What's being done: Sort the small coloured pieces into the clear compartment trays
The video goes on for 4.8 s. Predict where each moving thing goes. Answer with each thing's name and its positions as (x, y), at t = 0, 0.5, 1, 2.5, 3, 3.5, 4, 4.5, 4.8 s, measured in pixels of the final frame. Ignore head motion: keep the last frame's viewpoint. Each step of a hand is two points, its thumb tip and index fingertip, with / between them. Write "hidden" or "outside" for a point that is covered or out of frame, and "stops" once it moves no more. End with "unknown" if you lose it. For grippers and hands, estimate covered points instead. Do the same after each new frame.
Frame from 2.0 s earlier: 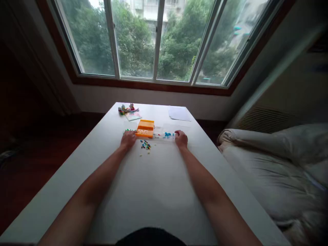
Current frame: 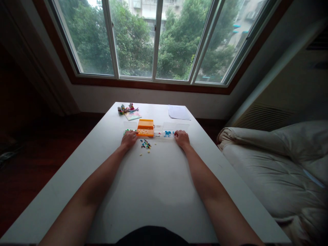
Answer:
right hand: (176, 136)/(175, 136) (177, 136)/(175, 136) (176, 137)/(175, 137) (163, 139)/(161, 139) (153, 146)/(149, 146) (151, 146)/(150, 146) (152, 145)/(150, 143) stops

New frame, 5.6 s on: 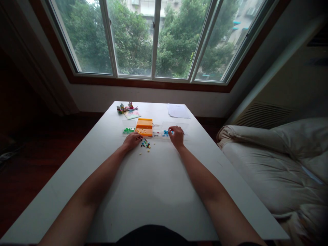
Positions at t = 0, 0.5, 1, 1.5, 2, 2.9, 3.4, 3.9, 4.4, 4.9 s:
left hand: (141, 139)/(143, 139) (144, 142)/(145, 141) (151, 155)/(155, 140) (153, 145)/(154, 145) (153, 148)/(155, 144) (153, 148)/(154, 144) (152, 145)/(152, 141) (142, 137)/(144, 136) (141, 139)/(146, 137) (143, 140)/(144, 140)
right hand: (170, 130)/(169, 130) (175, 130)/(174, 130) (160, 137)/(159, 137) (161, 136)/(159, 137) (160, 137)/(159, 137) (158, 139)/(157, 139) (155, 143)/(152, 140) (150, 149)/(149, 142) (148, 148)/(148, 144) (155, 142)/(152, 141)

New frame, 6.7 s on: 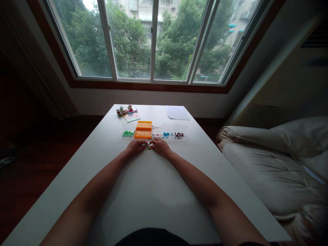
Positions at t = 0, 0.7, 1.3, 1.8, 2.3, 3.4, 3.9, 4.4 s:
left hand: (145, 146)/(148, 145) (143, 143)/(145, 142) (143, 143)/(145, 142) (143, 143)/(145, 142) (142, 143)/(144, 142) (139, 148)/(144, 144) (140, 145)/(144, 141) (141, 144)/(144, 141)
right hand: (152, 147)/(150, 145) (154, 146)/(151, 146) (152, 145)/(151, 147) (152, 145)/(152, 146) (173, 132)/(172, 131) (155, 147)/(154, 146) (162, 138)/(162, 139) (184, 132)/(183, 131)

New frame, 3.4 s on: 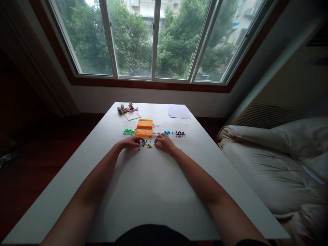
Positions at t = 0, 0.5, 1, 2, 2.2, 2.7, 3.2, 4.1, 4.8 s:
left hand: (140, 146)/(145, 142) (141, 143)/(145, 139) (143, 142)/(145, 139) (144, 142)/(146, 142) (145, 142)/(147, 142) (147, 145)/(149, 143) (147, 145)/(149, 144) (146, 143)/(149, 141) (156, 154)/(159, 144)
right hand: (156, 145)/(156, 145) (164, 137)/(163, 137) (185, 131)/(185, 130) (153, 145)/(150, 146) (155, 144)/(152, 144) (156, 143)/(155, 143) (160, 143)/(157, 143) (159, 140)/(158, 139) (179, 129)/(180, 127)

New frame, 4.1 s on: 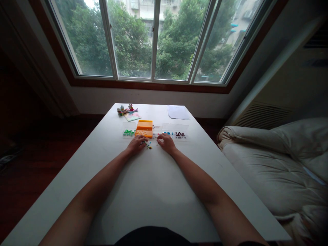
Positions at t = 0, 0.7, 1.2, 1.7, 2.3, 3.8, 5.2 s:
left hand: (146, 144)/(148, 142) (156, 155)/(159, 145) (159, 154)/(161, 144) (152, 147)/(156, 144) (147, 144)/(150, 141) (148, 145)/(151, 143) (145, 143)/(147, 143)
right hand: (158, 141)/(158, 140) (178, 130)/(179, 128) (169, 131)/(167, 131) (162, 136)/(161, 138) (155, 144)/(153, 143) (155, 144)/(154, 142) (164, 137)/(161, 136)

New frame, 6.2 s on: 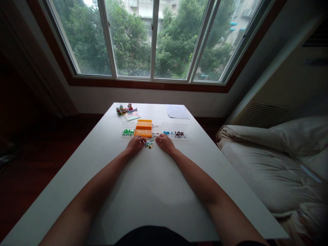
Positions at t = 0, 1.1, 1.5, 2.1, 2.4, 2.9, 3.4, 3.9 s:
left hand: (144, 143)/(146, 143) (154, 153)/(156, 143) (151, 150)/(155, 145) (154, 153)/(157, 147) (154, 153)/(157, 145) (147, 143)/(149, 140) (150, 146)/(154, 143) (151, 148)/(155, 145)
right hand: (158, 141)/(156, 142) (160, 140)/(160, 140) (162, 139)/(161, 138) (184, 131)/(183, 129) (180, 131)/(178, 130) (171, 132)/(169, 131) (169, 134)/(166, 133) (156, 144)/(153, 143)

